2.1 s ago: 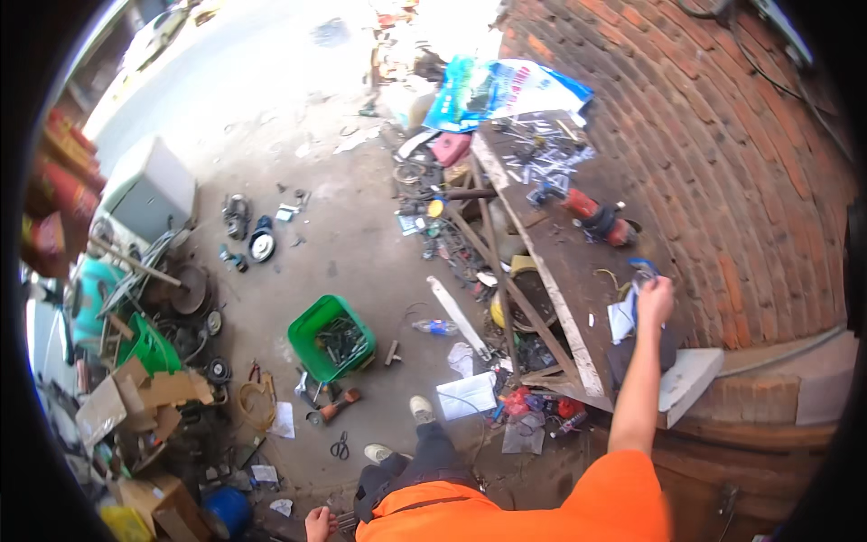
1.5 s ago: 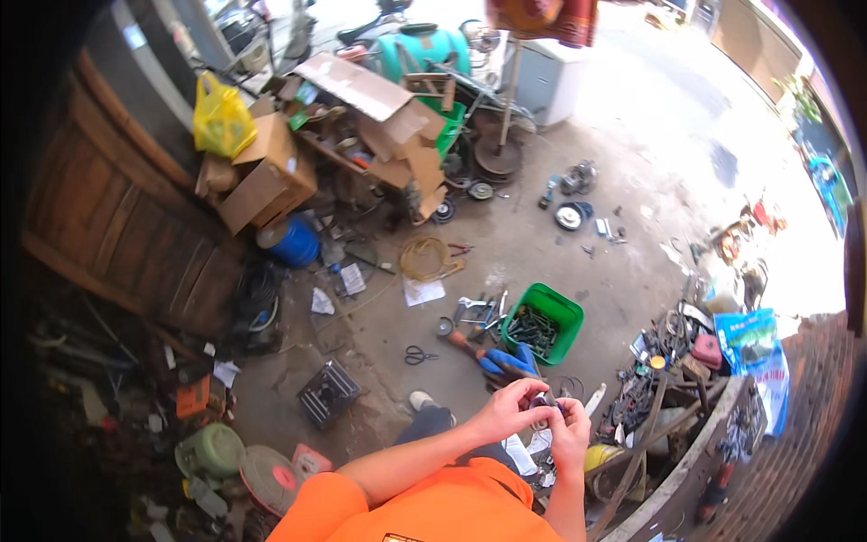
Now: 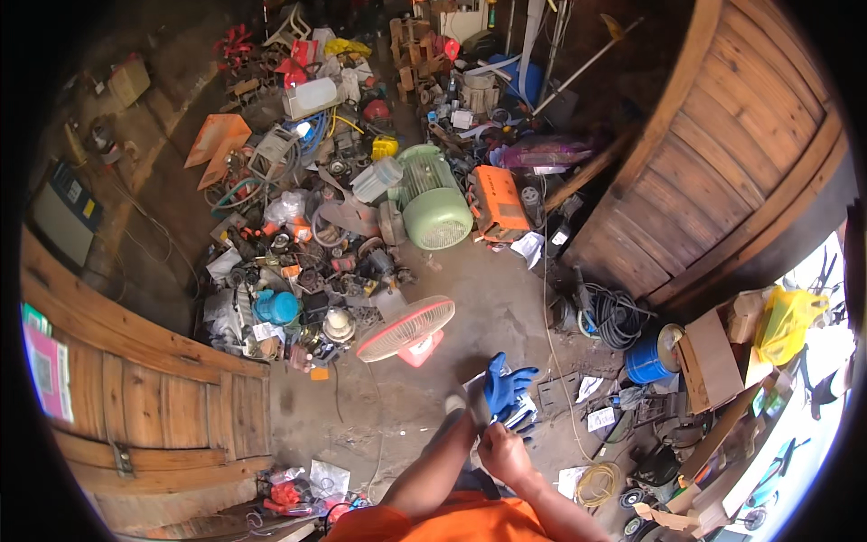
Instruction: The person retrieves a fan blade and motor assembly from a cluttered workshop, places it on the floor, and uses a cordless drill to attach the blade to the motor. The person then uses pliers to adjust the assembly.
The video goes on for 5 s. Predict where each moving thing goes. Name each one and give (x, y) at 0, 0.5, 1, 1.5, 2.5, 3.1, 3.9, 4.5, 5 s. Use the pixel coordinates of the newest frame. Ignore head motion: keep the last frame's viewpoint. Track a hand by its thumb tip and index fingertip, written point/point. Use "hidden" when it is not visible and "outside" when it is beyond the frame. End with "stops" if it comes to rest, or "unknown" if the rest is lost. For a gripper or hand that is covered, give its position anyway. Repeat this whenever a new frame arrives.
left hand: (503, 358)/(533, 370) (403, 275)/(410, 266) (493, 270)/(486, 263) (498, 196)/(497, 200) (414, 180)/(418, 182) (438, 188)/(441, 193) (324, 198)/(318, 200) (326, 203)/(324, 211) (323, 200)/(322, 208)
right hand: (485, 441)/(490, 441) (457, 367)/(463, 359) (484, 245)/(475, 244) (506, 182)/(502, 176) (433, 176)/(436, 181) (419, 165)/(406, 173) (421, 171)/(422, 187) (413, 181)/(409, 186) (411, 185)/(410, 186)

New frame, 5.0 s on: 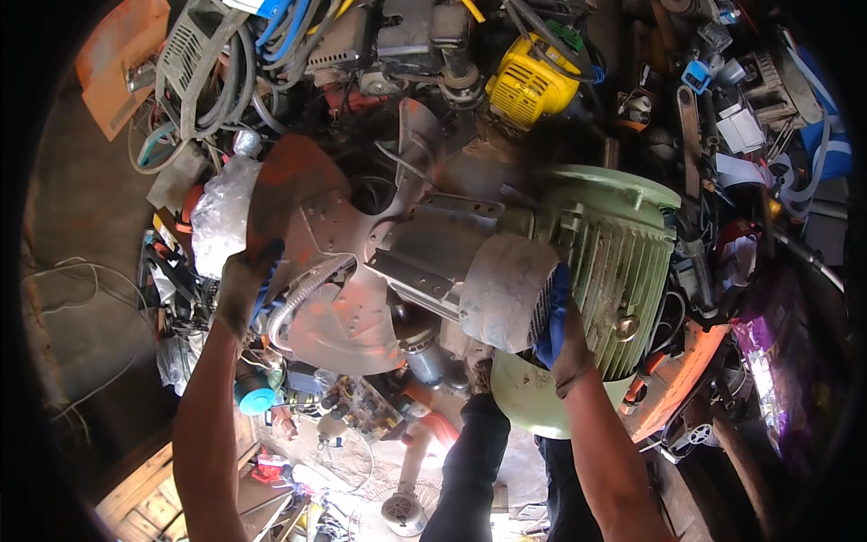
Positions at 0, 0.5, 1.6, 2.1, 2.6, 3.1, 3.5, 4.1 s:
grey motor with orange fan blades: (427, 257) (447, 297) (439, 406) outside outside outside outside outside
left hand: (276, 246)/(275, 269) (275, 337)/(277, 359) outside unknown
right hand: (562, 273)/(555, 293) (584, 351)/(555, 348) (552, 430)/(546, 403) outside outside outside outside outside

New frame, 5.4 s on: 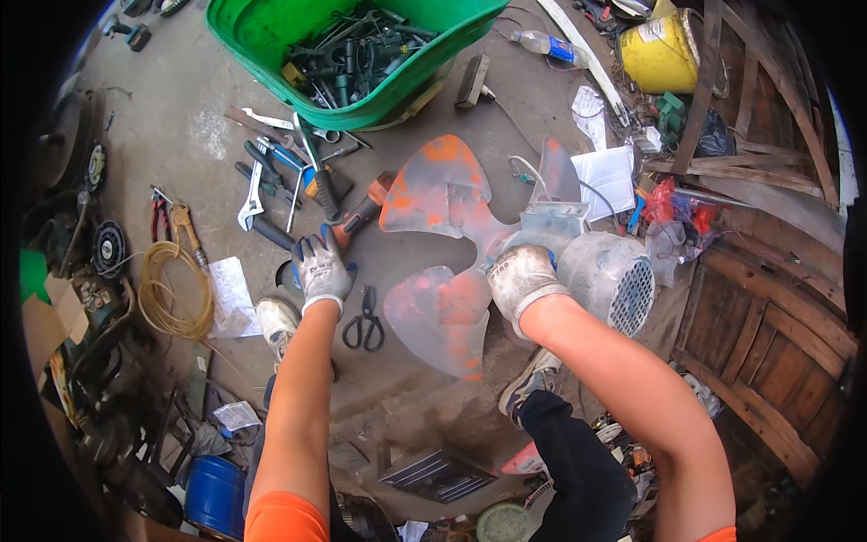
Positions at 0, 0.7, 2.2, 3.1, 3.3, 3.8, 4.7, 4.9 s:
grey motor with orange fan blades: (528, 251) (505, 277) (503, 257) (461, 268) stops
orange angle grinder: (352, 221) (210, 185) (205, 199) stops
left hand: (347, 256)/(325, 230) (232, 229)/(223, 203) (409, 220)/(421, 210) (400, 255)/(402, 228) (370, 217)/(377, 201) (222, 383)/(200, 321) (189, 350)/(197, 341) (190, 335)/(194, 328)
right hand: (518, 303)/(512, 287) (506, 256)/(506, 249) (580, 257)/(560, 238) (609, 260)/(587, 241) (660, 263)/(641, 243) (641, 357)/(650, 333) (592, 365)/(609, 346) (590, 363)/(608, 339)

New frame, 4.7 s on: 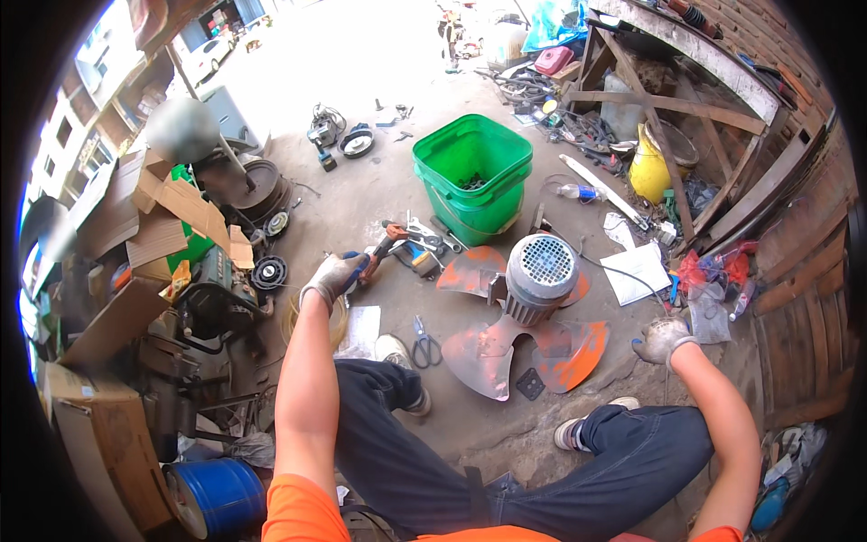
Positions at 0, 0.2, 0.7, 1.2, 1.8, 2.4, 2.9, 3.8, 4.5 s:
orange angle grinder: (374, 257) (374, 257) (374, 257) (374, 257) (379, 256) (338, 242) stops
black scissors: (424, 346) (424, 346) (424, 346) (416, 332) (364, 305) (314, 276) (332, 372) hidden (308, 159)
left hand: (368, 261)/(367, 270) (368, 262)/(363, 274) (413, 311)/(403, 309) (430, 352)/(404, 334) (383, 272)/(367, 258) (327, 260)/(320, 262) (328, 376)/(327, 373) (273, 319)/(269, 325) (317, 153)/(311, 159)
right hand: (636, 346)/(651, 340) (628, 331)/(641, 322) (569, 263)/(571, 249) (564, 248)/(556, 228) (681, 390)/(683, 395) (653, 472)/(649, 487) (636, 463)/(635, 480) (549, 403)/(548, 416) (417, 143)/(431, 152)

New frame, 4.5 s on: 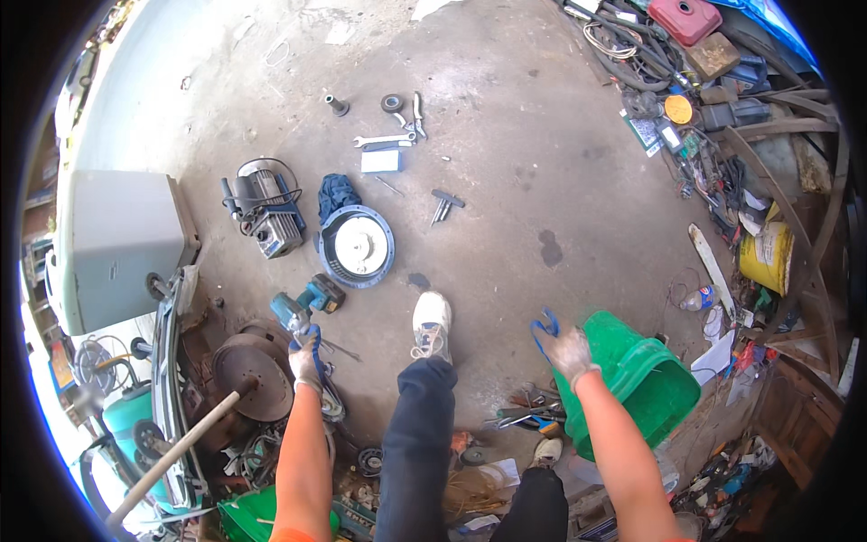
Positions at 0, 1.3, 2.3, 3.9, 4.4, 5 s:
black scissors: (325, 370) (340, 393) (345, 391) outside outside outside
teal cordless drill: (303, 304) (303, 305) (304, 309) (442, 431) outside (607, 525)
bunch of metal socket bits: (444, 205) (385, 202) (408, 169) outside outside outside
left hand: (316, 329)/(309, 332) (320, 343)/(314, 342) (321, 346)/(314, 345) (401, 500)/(414, 465) outside outside/(612, 540)
right hand: (537, 331)/(551, 315) (402, 199)/(408, 199) (420, 171)/(433, 168) outside outside outside

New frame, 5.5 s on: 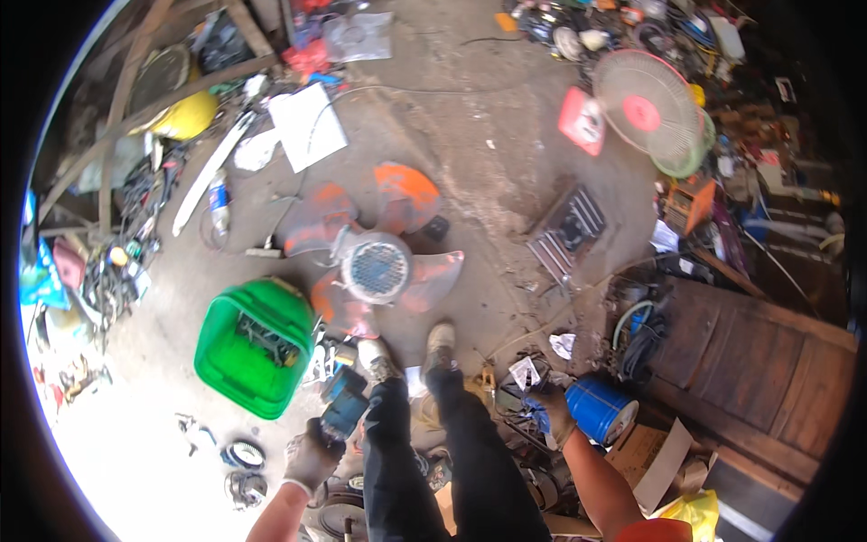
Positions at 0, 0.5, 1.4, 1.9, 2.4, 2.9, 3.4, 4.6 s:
grey motor with orange fan blades: (373, 260) (373, 260) (373, 260) (373, 260) (373, 260) (373, 260) (373, 260) (357, 251)
black scissors: hidden hidden (265, 414) (296, 434) (385, 446) (408, 461) (394, 414) hidden
teal cordless drill: (341, 411) (328, 400) (262, 362) (271, 380) (335, 425) (356, 441) (355, 435) hidden
bunch of metal socket bits: (472, 386) (381, 352) (357, 354) (349, 354) (371, 379) hidden hidden hidden
green plastic tool bucket: (257, 346) (257, 346) (204, 327) (199, 343) stops
left hand: (339, 443)/(321, 428) (336, 424)/(324, 422) (260, 383)/(245, 373) (282, 400)/(276, 402) (354, 437)/(351, 438) (377, 453)/(383, 451) (370, 432)/(373, 428) (210, 198)/(176, 190)
right hand: (528, 395)/(524, 388) (373, 368)/(368, 361) (256, 325)/(255, 329) (344, 361)/(347, 360) (370, 384)/(374, 376) (423, 332)/(430, 326) (467, 296)/(467, 295) (400, 301)/(390, 254)

